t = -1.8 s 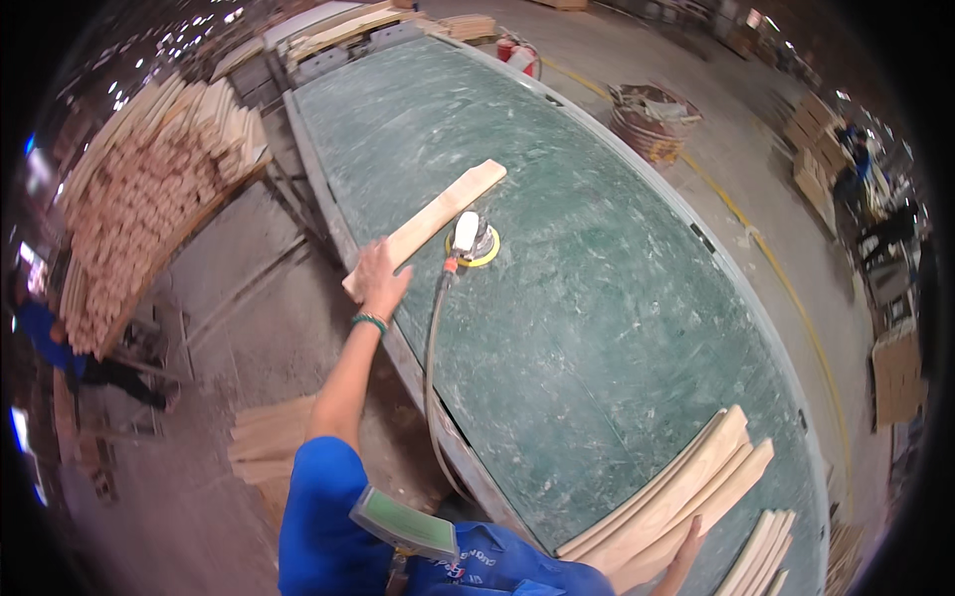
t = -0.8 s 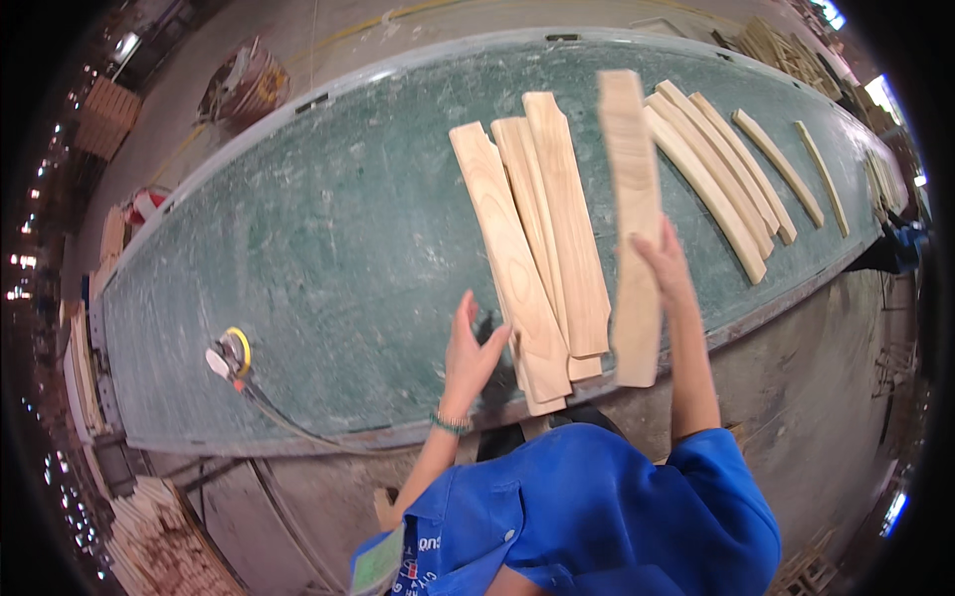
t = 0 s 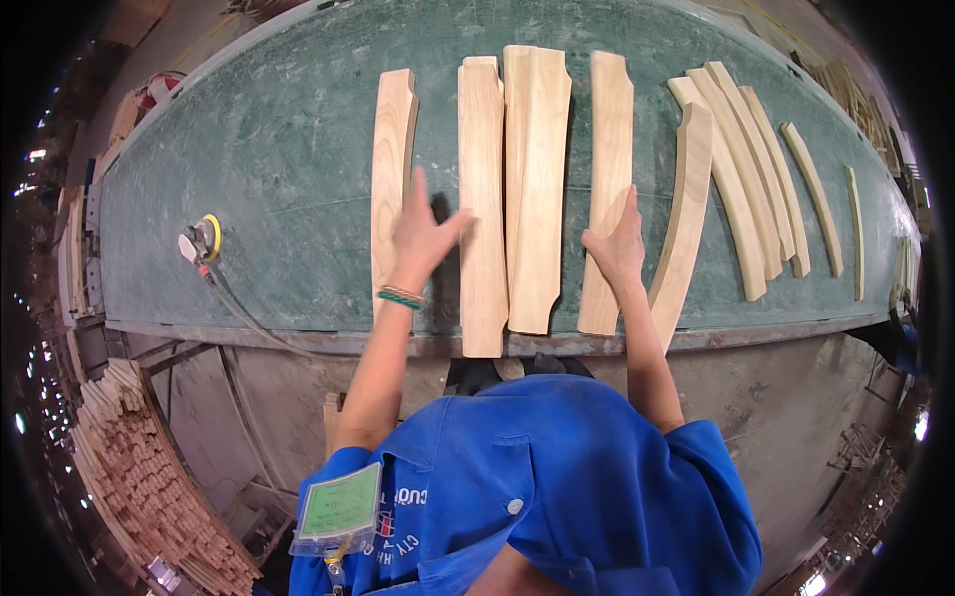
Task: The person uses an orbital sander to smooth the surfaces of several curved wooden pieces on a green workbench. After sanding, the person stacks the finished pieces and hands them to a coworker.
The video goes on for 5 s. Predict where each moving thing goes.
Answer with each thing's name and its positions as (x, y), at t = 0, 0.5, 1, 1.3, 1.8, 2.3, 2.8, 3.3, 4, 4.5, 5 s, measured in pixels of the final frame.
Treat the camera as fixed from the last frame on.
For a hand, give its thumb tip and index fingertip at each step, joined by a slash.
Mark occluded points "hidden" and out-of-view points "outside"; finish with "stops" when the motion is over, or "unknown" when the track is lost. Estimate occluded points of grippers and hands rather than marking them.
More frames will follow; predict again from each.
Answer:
curved wooden plank with oval grain: (391, 186) (391, 186) (391, 186) (391, 186) (368, 179) hidden hidden hidden hidden hidden hidden
curved wooden plank: (609, 189) (604, 192) (604, 192) (604, 192) (604, 192) (604, 192) (604, 192) (554, 197) (474, 194) (508, 251) (476, 288)
curved wooden plank: (482, 206) (335, 212) (286, 243) (365, 204) (408, 192) (425, 189) (425, 192) (406, 312) hidden hidden hidden
curved wooden plank: (540, 186) (531, 181) (610, 192) (489, 183) (478, 185) (478, 185) (478, 185) (478, 185) hidden hidden hidden
curved wooden plank: (515, 164) (515, 164) (515, 164) (515, 164) (523, 173) (518, 171) (471, 183) (419, 199) (440, 199) (466, 251) (430, 295)
left hand: (460, 218)/(408, 168) (354, 231)/(310, 202) (304, 254)/(267, 232) (380, 216)/(338, 189) (426, 194)/(384, 190) (429, 178)/(406, 165) (410, 167)/(424, 168) (451, 188)/(405, 160) (437, 201)/(426, 182) (497, 283)/(498, 251) (509, 357)/(457, 296)
right hand: (583, 229)/(631, 183) (510, 213)/(566, 163) (578, 219)/(637, 181) (475, 212)/(524, 163) (505, 204)/(555, 177) (498, 190)/(547, 183) (487, 204)/(518, 190) (553, 221)/(589, 207) (472, 228)/(493, 196) (536, 290)/(533, 262) (510, 333)/(499, 292)

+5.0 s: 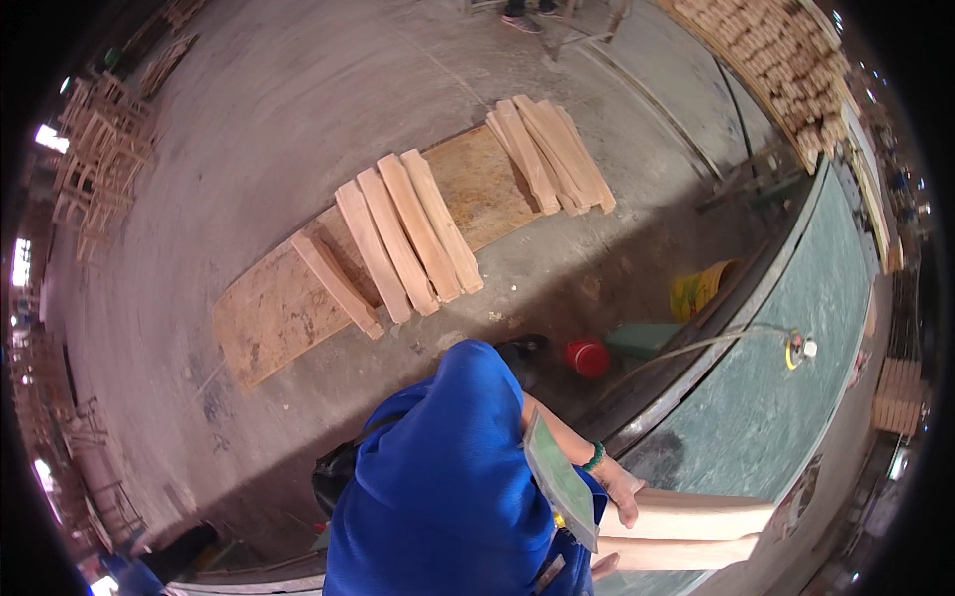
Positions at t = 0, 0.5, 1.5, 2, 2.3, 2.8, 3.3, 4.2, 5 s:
curved wooden plank: (668, 554) (745, 515) (805, 216) (719, 79) outside outside outside outside outside
curved wooden plank: (679, 517) (738, 449) (761, 143) (654, 30) outside outside outside outside outside
left hand: (626, 530)/(645, 495) (644, 495)/(696, 428) (704, 218)/(699, 161) (644, 122)/(620, 75) (542, 42)/(521, 23) outside outside outside outside
right hand: (626, 532)/(624, 518) (662, 473)/(666, 457) (728, 312)/(726, 297) (681, 175)/(669, 154) (592, 38)/(588, 32) outside outside outside outside

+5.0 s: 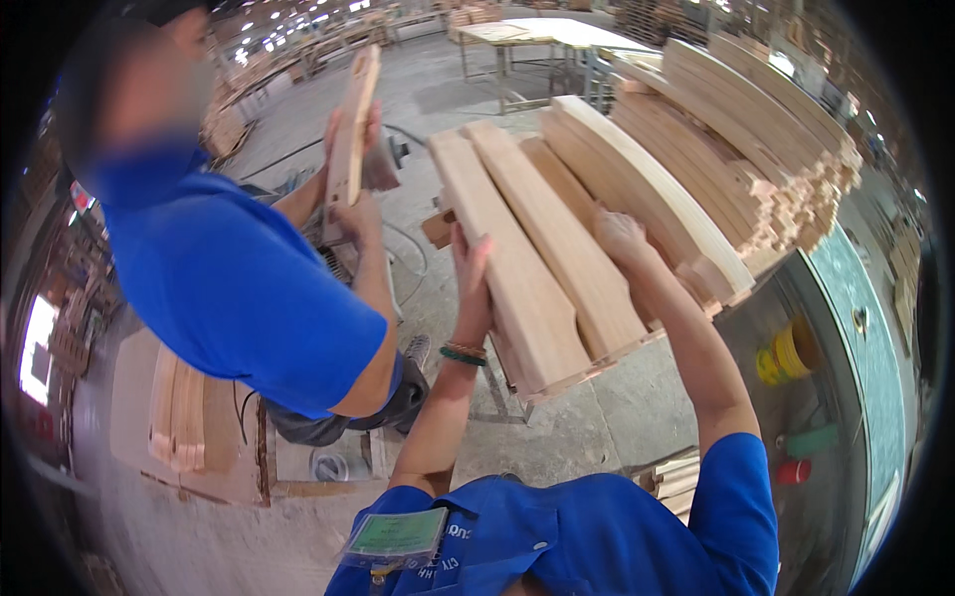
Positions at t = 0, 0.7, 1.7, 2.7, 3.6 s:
curved wooden plank: (510, 261) (509, 269) hidden (534, 191) (534, 191)
curved wooden plank: (597, 216) (602, 192) (599, 314) (574, 338) hidden
curved wooden plank: (660, 186) (660, 186) (663, 197) (700, 206) (563, 362)
curved wooden plank: hidden hidden hidden (652, 152) (664, 208)
left hand: (487, 241)/(470, 216) (485, 248)/(477, 228) (603, 357)/(567, 296) (577, 365)/(545, 311) (580, 428)/(552, 333)
right hand: (592, 224)/(599, 208) (604, 231)/(614, 164) (668, 238)/(679, 184) (682, 374)/(734, 303) (662, 235)/(672, 194)

